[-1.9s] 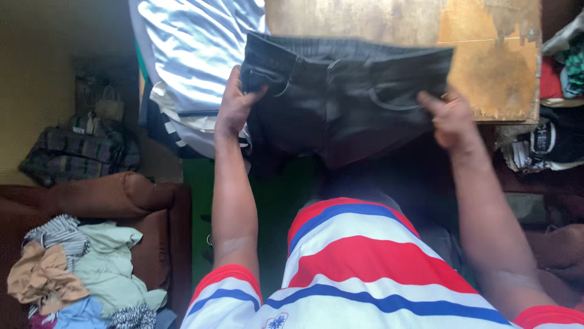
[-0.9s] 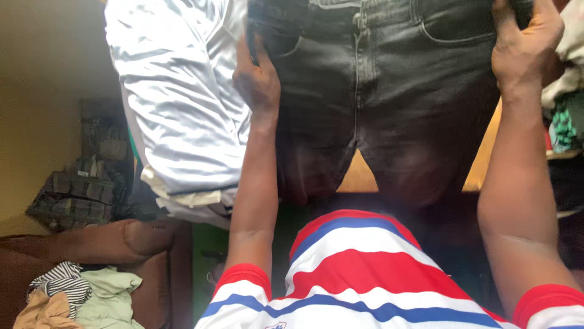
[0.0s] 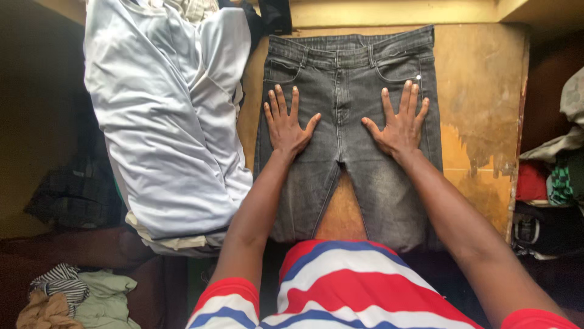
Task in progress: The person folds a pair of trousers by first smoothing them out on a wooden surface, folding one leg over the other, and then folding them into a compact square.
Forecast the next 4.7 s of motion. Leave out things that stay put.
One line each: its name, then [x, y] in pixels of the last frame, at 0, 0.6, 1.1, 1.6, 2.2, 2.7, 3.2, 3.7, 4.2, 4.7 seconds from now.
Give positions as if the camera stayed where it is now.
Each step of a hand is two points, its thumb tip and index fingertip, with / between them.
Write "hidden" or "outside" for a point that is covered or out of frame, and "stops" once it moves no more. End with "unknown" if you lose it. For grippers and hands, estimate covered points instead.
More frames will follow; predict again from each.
dark grey jeans: [345, 142] [337, 141] [339, 137] [341, 134] [332, 140] [334, 145] [331, 137] [328, 123] [326, 117] [327, 117]
left hand: [319, 117]/[294, 88] [304, 127]/[285, 102] [283, 187]/[271, 172] [265, 206]/[258, 206] [263, 209]/[250, 210] [253, 213]/[246, 212] [256, 206]/[251, 199] [331, 198]/[329, 191] [348, 182]/[340, 181] [341, 174]/[338, 175]
right hand: [364, 121]/[385, 88] [359, 120]/[379, 92] [365, 149]/[373, 140] [327, 196]/[332, 194] [311, 206]/[316, 209] [318, 202]/[321, 205] [324, 199]/[330, 200] [395, 183]/[397, 185] [403, 185]/[414, 183] [411, 179]/[412, 180]

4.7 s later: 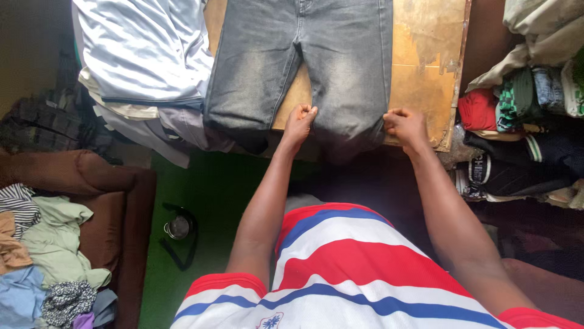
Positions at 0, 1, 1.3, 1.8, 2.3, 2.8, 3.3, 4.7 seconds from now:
dark grey jeans: [303, 41] [301, 44] [301, 43] [307, 40] [323, 36] [329, 28] [369, 45] [371, 39]
left hand: [315, 109]/[312, 111] [325, 120]/[307, 107] [317, 120]/[316, 108] [258, 71]/[247, 59] [250, 51]/[234, 50] [269, 16]/[266, 15] [376, 10]/outside [396, 59]/[390, 47]
right hand: [385, 116]/[386, 119] [388, 123]/[396, 119] [386, 122]/[390, 113] [335, 77]/[339, 64] [301, 67]/[318, 43] [309, 54]/[326, 36] [400, 15]/[386, 26] [420, 21]/[424, 12]

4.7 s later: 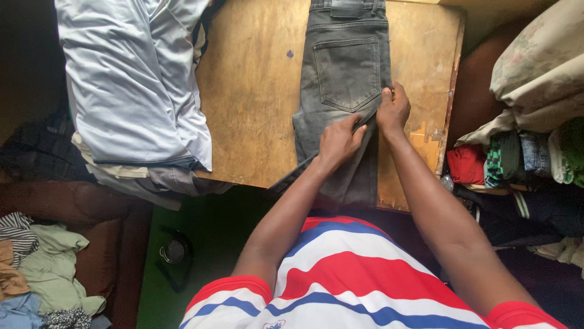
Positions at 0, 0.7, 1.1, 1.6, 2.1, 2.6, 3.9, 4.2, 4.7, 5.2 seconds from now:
dark grey jeans: [343, 102] [348, 107] [353, 103] [351, 94] [342, 100] [331, 107] [312, 128] stops
left hand: [365, 125]/[359, 114] [338, 117]/[319, 90] [348, 104]/[333, 73] [348, 82]/[332, 51] [310, 105]/[296, 80] [290, 138]/[284, 132] [327, 208]/[325, 198] [326, 199]/[324, 183] [303, 158]/[295, 153] [297, 151]/[297, 150]
right hand: [388, 88]/[392, 80] [384, 103]/[399, 79] [349, 96]/[365, 67] [349, 75]/[363, 47] [360, 99]/[388, 68] [360, 142]/[376, 119] [326, 175]/[322, 181] [330, 176]/[329, 177] [341, 181]/[340, 177] [338, 172]/[331, 173]

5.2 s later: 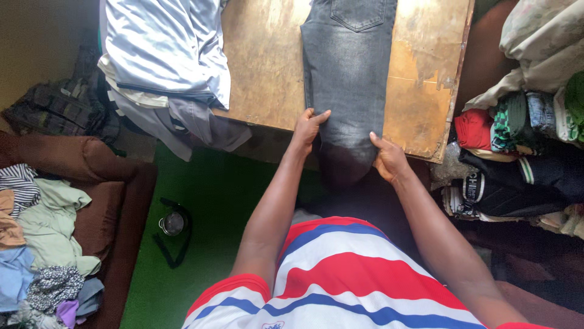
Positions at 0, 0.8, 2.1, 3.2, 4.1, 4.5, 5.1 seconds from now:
dark grey jeans: [347, 84] [346, 79] [336, 90] [331, 131] [331, 141] stops
left hand: [327, 112]/[326, 113] [312, 117]/[305, 120] [302, 102]/[302, 110] [306, 155]/[311, 154] [305, 213]/[302, 194] [309, 214]/[293, 190] [288, 201]/[287, 173]
right hand: [371, 135]/[363, 136] [367, 129]/[372, 133] [331, 162]/[328, 150] [339, 172]/[329, 165] [320, 209]/[325, 200] [328, 214]/[331, 203] [333, 209]/[333, 202]

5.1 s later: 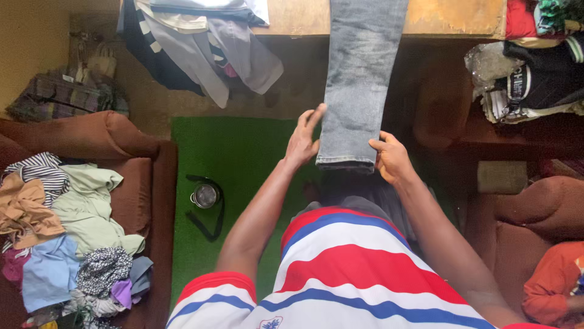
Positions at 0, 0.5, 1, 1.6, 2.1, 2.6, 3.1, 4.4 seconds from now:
dark grey jeans: [361, 64] [360, 56] [368, 46] [361, 57] [358, 49] [366, 41] [360, 28] [359, 37]
left hand: [322, 137]/[318, 107] [334, 132]/[334, 122] [338, 111]/[327, 119] [335, 122]/[332, 119] [306, 106]/[304, 100] [343, 89]/[334, 87] [331, 84]/[321, 87] [329, 84]/[323, 91]
right hand: [371, 140]/[369, 133] [384, 133]/[379, 121] [376, 125]/[381, 140] [392, 141]/[385, 111] [368, 126]/[369, 118] [390, 83]/[389, 75] [378, 81]/[384, 94] [388, 88]/[389, 99]

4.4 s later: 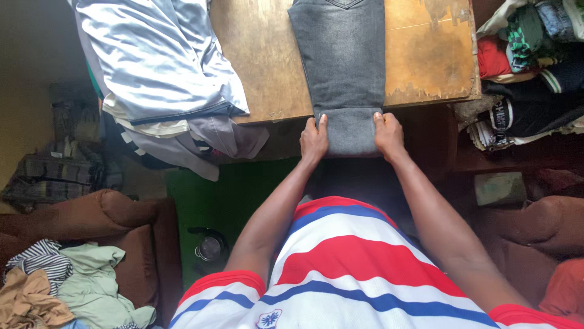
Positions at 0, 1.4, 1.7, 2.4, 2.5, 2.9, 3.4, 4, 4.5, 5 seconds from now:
dark grey jeans: [343, 73] [347, 46] [347, 45] [350, 48] [350, 49] [348, 49] [348, 39] [360, 14] [357, 5] [362, 0]
left hand: [322, 117]/[316, 123] [331, 98]/[316, 104] [331, 96]/[315, 99] [339, 107]/[338, 79] [328, 101]/[334, 78] [303, 108]/[329, 79] [306, 115]/[327, 67] [332, 69]/[328, 64] [329, 41]/[316, 45] [324, 47]/[314, 40]
right hand: [377, 114]/[379, 123] [374, 94]/[382, 87] [378, 93]/[388, 89] [373, 104]/[375, 76] [372, 111]/[375, 76] [384, 138]/[371, 80] [384, 120]/[372, 71] [392, 60]/[391, 52] [396, 46]/[399, 65] [393, 63]/[409, 53]

